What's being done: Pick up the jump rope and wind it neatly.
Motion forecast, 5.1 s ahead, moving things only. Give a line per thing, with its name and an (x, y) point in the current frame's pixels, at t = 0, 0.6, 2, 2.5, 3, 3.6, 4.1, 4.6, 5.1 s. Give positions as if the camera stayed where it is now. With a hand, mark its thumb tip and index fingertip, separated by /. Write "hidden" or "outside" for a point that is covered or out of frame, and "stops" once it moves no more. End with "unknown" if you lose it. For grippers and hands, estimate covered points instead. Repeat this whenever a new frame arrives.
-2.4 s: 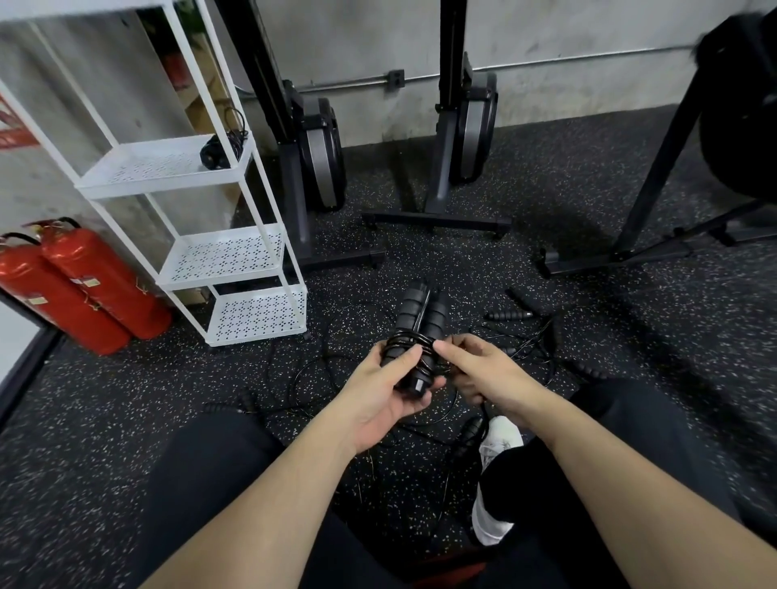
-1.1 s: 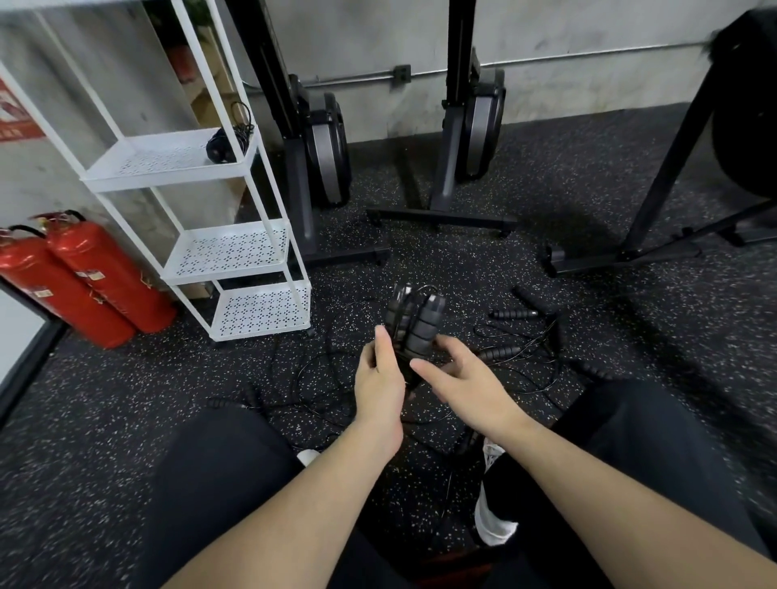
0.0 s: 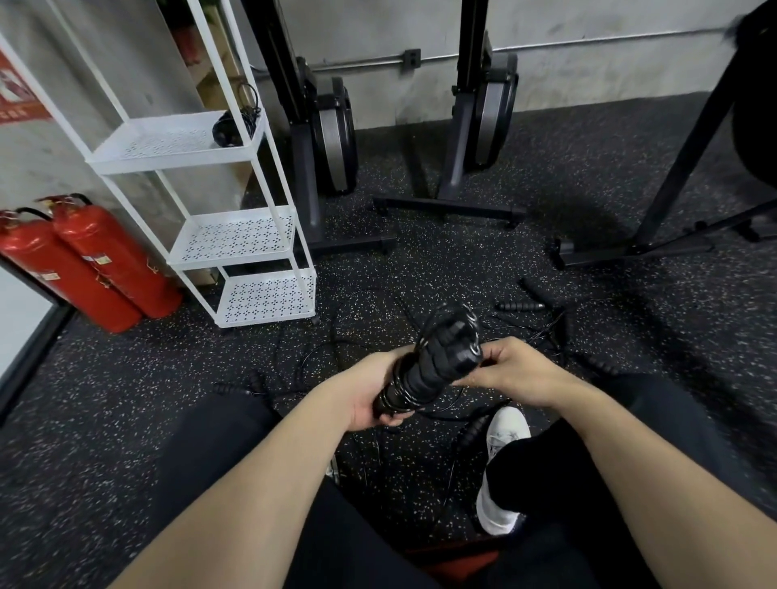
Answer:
black jump rope with foam handles: (431, 362) (447, 419) (427, 365) (433, 351) (449, 337) (446, 344) (432, 344) (441, 340) (442, 347)
left hand: (415, 359)/(434, 365) (424, 353)/(413, 376) (411, 364)/(429, 383) (379, 324)/(416, 347) (446, 369)/(422, 312) (463, 389)/(441, 315) (440, 378)/(434, 340) (451, 381)/(424, 321) (453, 395)/(425, 329)
right hand: (444, 387)/(462, 386) (443, 370)/(460, 386) (416, 381)/(421, 375) (415, 369)/(417, 358) (449, 329)/(465, 344) (433, 336)/(446, 356) (445, 344)/(438, 347) (444, 341)/(443, 347) (436, 345)/(440, 356)

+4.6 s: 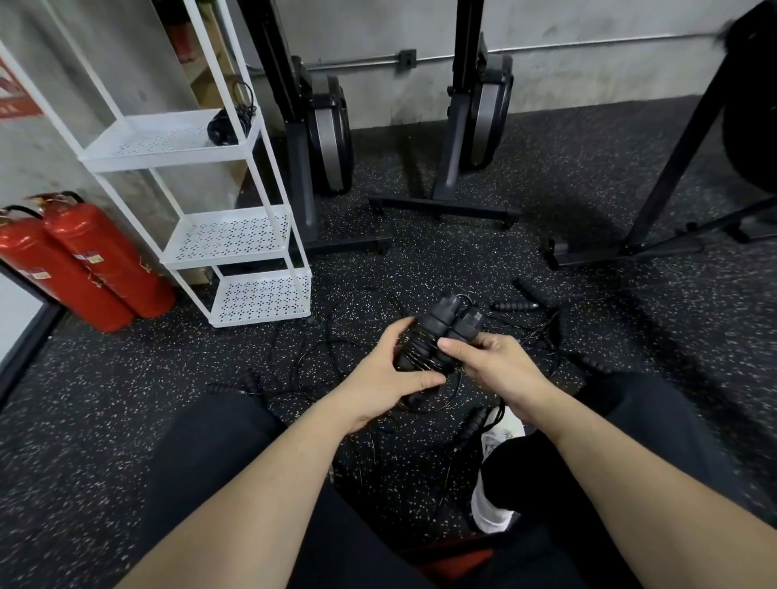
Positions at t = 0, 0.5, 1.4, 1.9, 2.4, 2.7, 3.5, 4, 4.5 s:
black jump rope with foam handles: (437, 339) (438, 346) (420, 333) (439, 373) (446, 391) (422, 360) (405, 332) (427, 348) (444, 400)
left hand: (447, 379)/(420, 320) (449, 394)/(421, 328) (433, 378)/(426, 323) (420, 422)/(433, 359) (410, 424)/(438, 343) (427, 399)/(413, 336) (423, 362)/(390, 307) (435, 394)/(423, 334) (411, 440)/(441, 372)
right hand: (440, 340)/(439, 346) (432, 344)/(436, 355) (465, 336)/(486, 364) (458, 355)/(482, 364) (440, 361)/(458, 368) (429, 352)/(419, 339) (441, 353)/(444, 383) (464, 347)/(473, 361) (469, 383)/(472, 384)

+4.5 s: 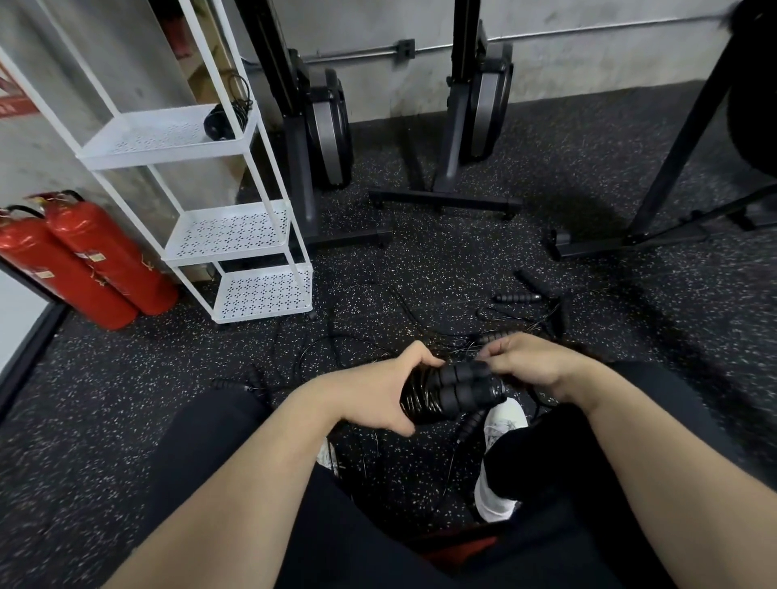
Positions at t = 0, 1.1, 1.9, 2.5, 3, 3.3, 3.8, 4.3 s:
black jump rope with foam handles: (444, 391) (416, 337) (437, 366) (444, 366) (443, 348) (414, 325) (444, 338) (417, 343)
left hand: (411, 431)/(441, 364) (420, 381)/(412, 306) (438, 411)/(462, 397) (468, 356)/(456, 338) (443, 329)/(446, 325) (427, 328)/(412, 314) (454, 350)/(445, 329) (416, 318)/(418, 316)
right hand: (469, 374)/(472, 375) (428, 342)/(441, 323) (450, 353)/(447, 350) (440, 346)/(459, 355) (477, 292)/(477, 294) (479, 321)/(477, 350) (478, 314)/(461, 320) (476, 295)/(465, 284)

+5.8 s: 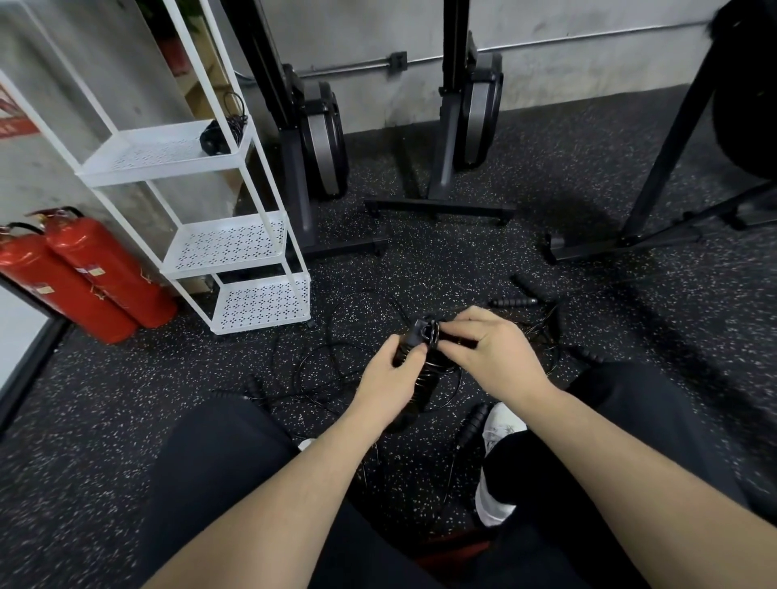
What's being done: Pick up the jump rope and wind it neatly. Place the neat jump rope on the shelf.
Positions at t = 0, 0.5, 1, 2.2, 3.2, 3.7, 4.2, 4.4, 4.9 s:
black jump rope with foam handles: (421, 358) (416, 347) (414, 346) (424, 362) (369, 255) (238, 169) (158, 125) (171, 124) (193, 141)
left hand: (420, 341)/(427, 349) (420, 340)/(419, 344) (414, 344)/(410, 350) (429, 361)/(416, 368) (368, 246)/(362, 257) (234, 180)/(233, 170) (162, 136)/(162, 139) (164, 130)/(163, 133) (179, 138)/(175, 148)
right hand: (439, 340)/(434, 325) (437, 341)/(437, 322) (439, 345)/(442, 332) (436, 340)/(423, 332) (369, 246)/(387, 225) (231, 154)/(242, 149) (178, 125)/(192, 119) (198, 145)/(191, 123) (225, 172)/(209, 151)

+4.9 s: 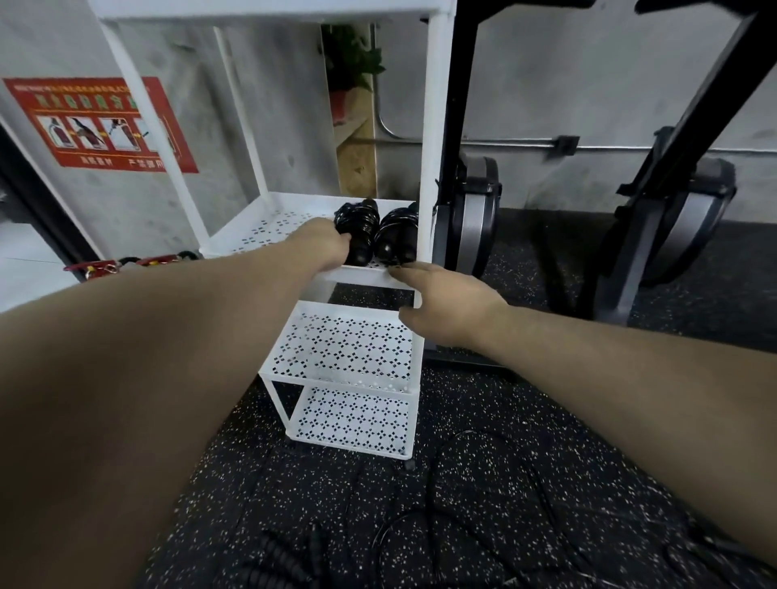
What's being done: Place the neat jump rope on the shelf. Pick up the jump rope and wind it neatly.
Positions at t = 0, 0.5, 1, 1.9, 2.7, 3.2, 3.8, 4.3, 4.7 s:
left hand: (344, 227)/(331, 234) (453, 363)/(456, 346) outside outside outside outside/(528, 571) outside outside outside
right hand: (403, 304)/(385, 262) (551, 394)/(552, 398) outside outside outside outside outside outside outside

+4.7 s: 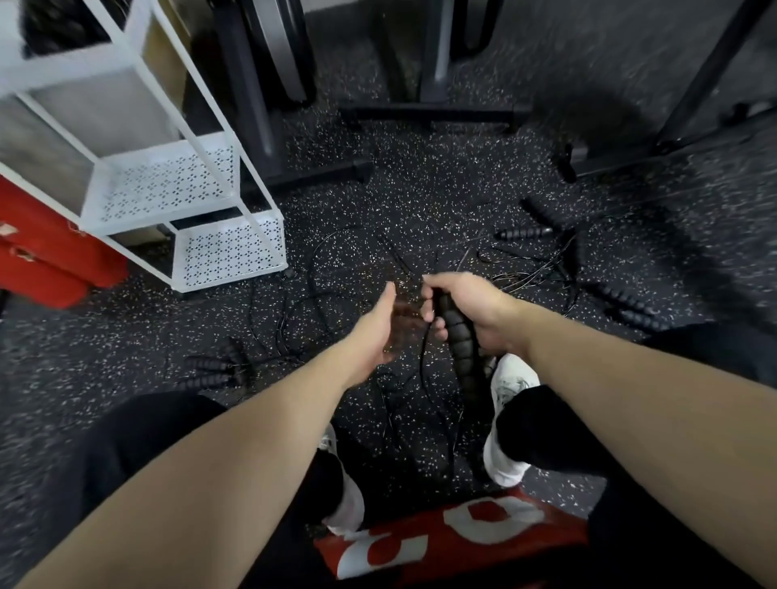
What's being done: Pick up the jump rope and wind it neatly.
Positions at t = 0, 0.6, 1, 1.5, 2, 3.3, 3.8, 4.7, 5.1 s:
black jump rope with foam handles: (449, 344) (470, 367) (471, 403) (457, 422) (497, 425) (453, 394) (435, 375) (433, 403) (409, 399)
left hand: (392, 280)/(422, 311) (408, 304)/(425, 369) (385, 280)/(408, 321) (349, 270)/(395, 299) (461, 391)/(461, 401) (458, 280)/(468, 315) (452, 286)/(467, 333) (427, 339)/(440, 367) (340, 316)/(357, 335)
right hand: (422, 281)/(426, 297) (502, 281)/(496, 288) (432, 339)/(466, 362) (428, 376)/(451, 434) (470, 319)/(491, 349) (464, 374)/(525, 319) (492, 297)/(493, 339) (482, 317)/(440, 306) (419, 393)/(422, 419)

